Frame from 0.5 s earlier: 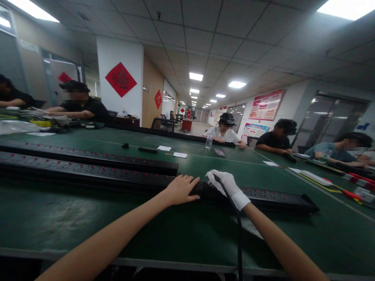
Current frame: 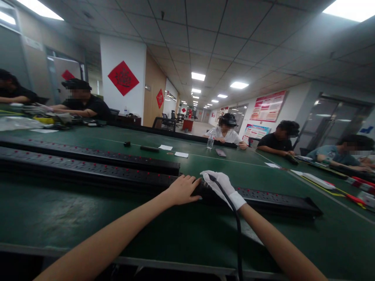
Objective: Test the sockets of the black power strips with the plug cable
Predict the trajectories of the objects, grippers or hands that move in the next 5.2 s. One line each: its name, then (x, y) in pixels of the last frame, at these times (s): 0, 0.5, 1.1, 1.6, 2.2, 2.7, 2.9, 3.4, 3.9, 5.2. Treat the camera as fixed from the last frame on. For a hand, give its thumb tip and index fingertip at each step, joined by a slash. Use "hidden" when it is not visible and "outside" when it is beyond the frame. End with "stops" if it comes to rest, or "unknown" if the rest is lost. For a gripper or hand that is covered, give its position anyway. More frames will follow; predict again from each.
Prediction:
black plug with cable: (212, 178) (205, 185) (205, 184) (205, 184) (205, 185) (206, 185) (205, 184) (205, 185) (205, 186) (216, 168)
left hand: (201, 196)/(202, 178) (201, 196)/(198, 183) (201, 196)/(199, 181) (201, 196)/(200, 180) (201, 196)/(202, 179) (201, 196)/(202, 179) (200, 196)/(202, 179) (200, 196)/(202, 179) (201, 197)/(202, 179) (194, 195)/(191, 179)
right hand: (205, 175)/(202, 174) (200, 180)/(199, 173) (200, 181)/(201, 178) (200, 181)/(202, 179) (201, 181)/(204, 181) (201, 182)/(204, 181) (200, 182)/(203, 180) (201, 182)/(203, 180) (201, 181)/(204, 181) (210, 166)/(211, 160)

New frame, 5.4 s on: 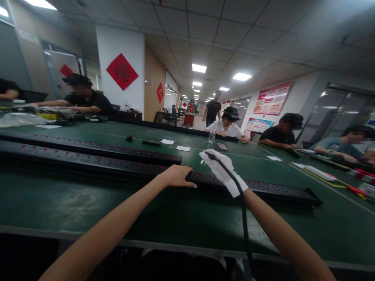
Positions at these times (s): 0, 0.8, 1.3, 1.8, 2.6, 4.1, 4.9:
black plug with cable: (210, 157) (194, 177) (195, 176) (195, 175) (213, 179) stops
long black power strip: (146, 173) (146, 173) (146, 173) (148, 172) (163, 176) stops
left hand: (196, 187)/(191, 173) (193, 186)/(191, 175) (194, 186)/(188, 175) (196, 186)/(188, 174) (204, 189)/(203, 171) (203, 189)/(199, 170) (203, 189)/(199, 173)
right hand: (203, 155)/(203, 156) (192, 175)/(194, 170) (191, 176)/(191, 169) (192, 175)/(192, 171) (209, 177)/(208, 175) (208, 175)/(208, 174) (208, 174)/(209, 174)

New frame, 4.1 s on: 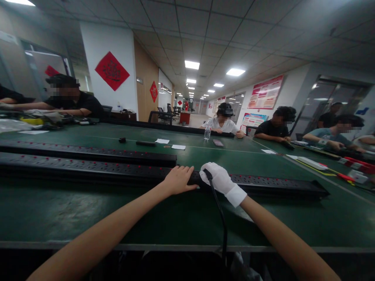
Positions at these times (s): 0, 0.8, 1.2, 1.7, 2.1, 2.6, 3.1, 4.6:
black plug with cable: (208, 175) (208, 177) (208, 176) (208, 175) (208, 176) (210, 170) hidden (196, 173)
right hand: (203, 172)/(203, 171) (202, 172)/(204, 171) (202, 171)/(207, 171) (202, 171)/(207, 172) (202, 171)/(207, 172) (205, 164)/(209, 166) unknown

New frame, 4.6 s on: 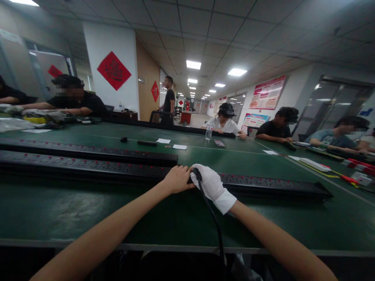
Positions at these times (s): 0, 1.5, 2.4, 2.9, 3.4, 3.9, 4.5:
black plug with cable: (197, 174) (198, 176) (197, 175) (197, 174) (198, 174) (214, 175) (217, 173)
long black power strip: (158, 176) (158, 176) (158, 176) (158, 176) (159, 174) (175, 177) (173, 177)
left hand: (197, 185)/(193, 170) (196, 184)/(186, 174) (197, 184)/(185, 175) (196, 186)/(188, 174) (196, 186)/(192, 168) (196, 185)/(193, 167) (196, 187)/(196, 169)
right hand: (194, 174)/(193, 168) (194, 176)/(194, 167) (194, 175)/(194, 167) (193, 171)/(195, 170) (194, 171)/(198, 169) (208, 171)/(211, 171) (212, 163)/(212, 165)

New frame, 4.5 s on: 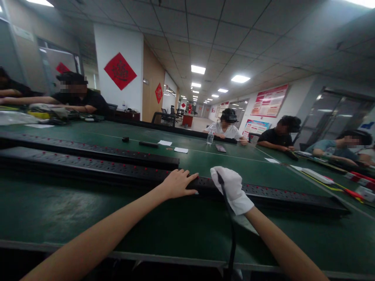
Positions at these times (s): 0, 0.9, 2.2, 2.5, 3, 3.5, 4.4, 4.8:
black plug with cable: (220, 178) (205, 180) stops
right hand: (216, 168)/(215, 169) (200, 173)/(200, 171) (200, 179)/(198, 172) (200, 179)/(198, 172) (199, 179)/(198, 173) (199, 178)/(199, 173) (199, 179)/(201, 175) (199, 178)/(201, 176)

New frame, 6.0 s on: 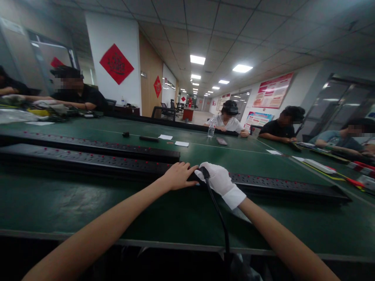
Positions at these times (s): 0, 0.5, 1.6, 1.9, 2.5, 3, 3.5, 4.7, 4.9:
black plug with cable: (205, 173) (215, 151) (193, 166) (190, 175) (192, 171) (193, 169) (192, 170) (211, 174) (212, 174)
long black power strip: (176, 173) (176, 173) (176, 173) (176, 173) (176, 173) (176, 173) (176, 173) (189, 175) (189, 176)
left hand: (198, 183)/(198, 167) (197, 184)/(194, 163) (194, 181)/(185, 171) (191, 182)/(186, 169) (192, 182)/(186, 169) (193, 181)/(185, 170) (192, 182)/(185, 171) (195, 183)/(195, 164) (195, 183)/(197, 166)
right hand: (199, 172)/(203, 169) (210, 147)/(206, 147) (187, 164)/(188, 158) (187, 170)/(185, 159) (189, 170)/(190, 164) (188, 173)/(189, 166) (189, 170)/(190, 167) (205, 170)/(207, 170) (205, 169)/(208, 170)

